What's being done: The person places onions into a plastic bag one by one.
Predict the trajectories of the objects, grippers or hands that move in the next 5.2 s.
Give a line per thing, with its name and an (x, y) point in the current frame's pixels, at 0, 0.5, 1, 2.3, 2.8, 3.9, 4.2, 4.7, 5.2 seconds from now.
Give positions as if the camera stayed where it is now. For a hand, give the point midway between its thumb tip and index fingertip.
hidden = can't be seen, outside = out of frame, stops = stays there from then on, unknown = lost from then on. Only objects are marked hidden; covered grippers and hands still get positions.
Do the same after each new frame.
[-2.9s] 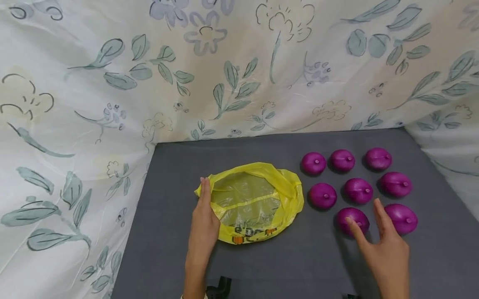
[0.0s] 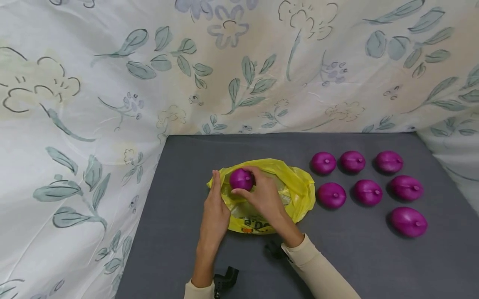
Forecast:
purple onion: (409, 222) (409, 222) (409, 222) (409, 222) (409, 222) (409, 222) (412, 215) (416, 216) (417, 210)
right hand: (239, 180) (235, 181) (232, 183) (321, 148) (411, 155) (430, 205) (420, 209) (422, 210) (424, 203)

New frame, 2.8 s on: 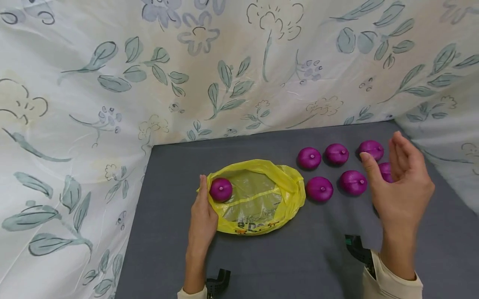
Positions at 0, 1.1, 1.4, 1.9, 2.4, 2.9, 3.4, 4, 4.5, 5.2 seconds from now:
purple onion: (392, 208) (392, 208) (394, 203) (397, 204) (398, 198) (384, 180) (334, 167) (275, 168) (253, 176) (247, 182)
right hand: (384, 146) (410, 191) (402, 197) (404, 197) (405, 190) (389, 176) (336, 165) (274, 167) (250, 176) (244, 181)

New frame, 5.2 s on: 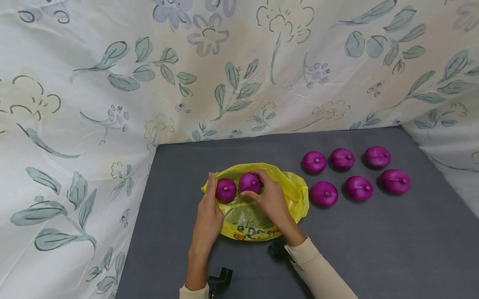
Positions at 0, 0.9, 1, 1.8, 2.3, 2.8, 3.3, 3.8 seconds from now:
right hand: (247, 183) (251, 182) (252, 181) (281, 174) (327, 164) (384, 158) (440, 161) (428, 168)

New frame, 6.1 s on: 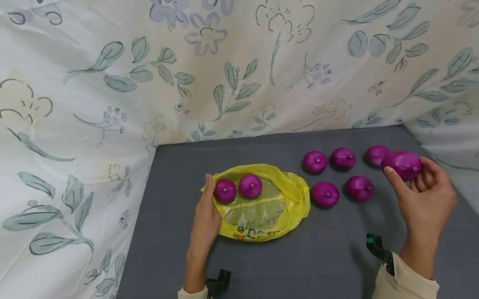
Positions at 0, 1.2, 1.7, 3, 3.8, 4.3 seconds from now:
purple onion: (402, 165) (323, 168) (288, 176) (275, 182) stops
right hand: (409, 165) (325, 169) (290, 178) (275, 182) (280, 178) (313, 168)

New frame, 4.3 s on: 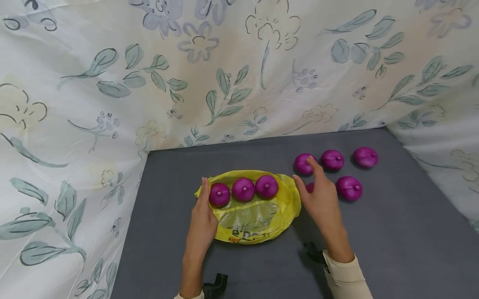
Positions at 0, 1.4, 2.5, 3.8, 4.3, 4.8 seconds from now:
purple onion: (365, 157) (365, 157) (365, 157) (367, 150) (368, 138) (357, 134)
right hand: (304, 168) (405, 133) (375, 152) (372, 149) (372, 138) (361, 138)

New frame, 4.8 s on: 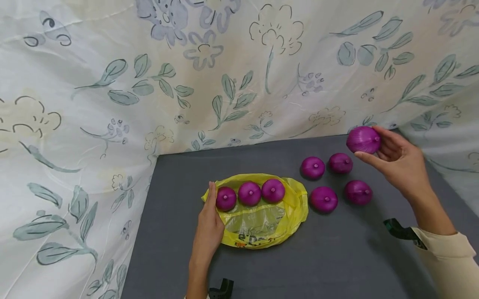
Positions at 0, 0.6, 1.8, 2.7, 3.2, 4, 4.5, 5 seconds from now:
purple onion: (364, 141) (337, 159) (265, 186) (235, 209) (230, 214) (227, 216) stops
right hand: (369, 143) (342, 160) (267, 188) (235, 210) (230, 214) (227, 216) (232, 215) (243, 202)

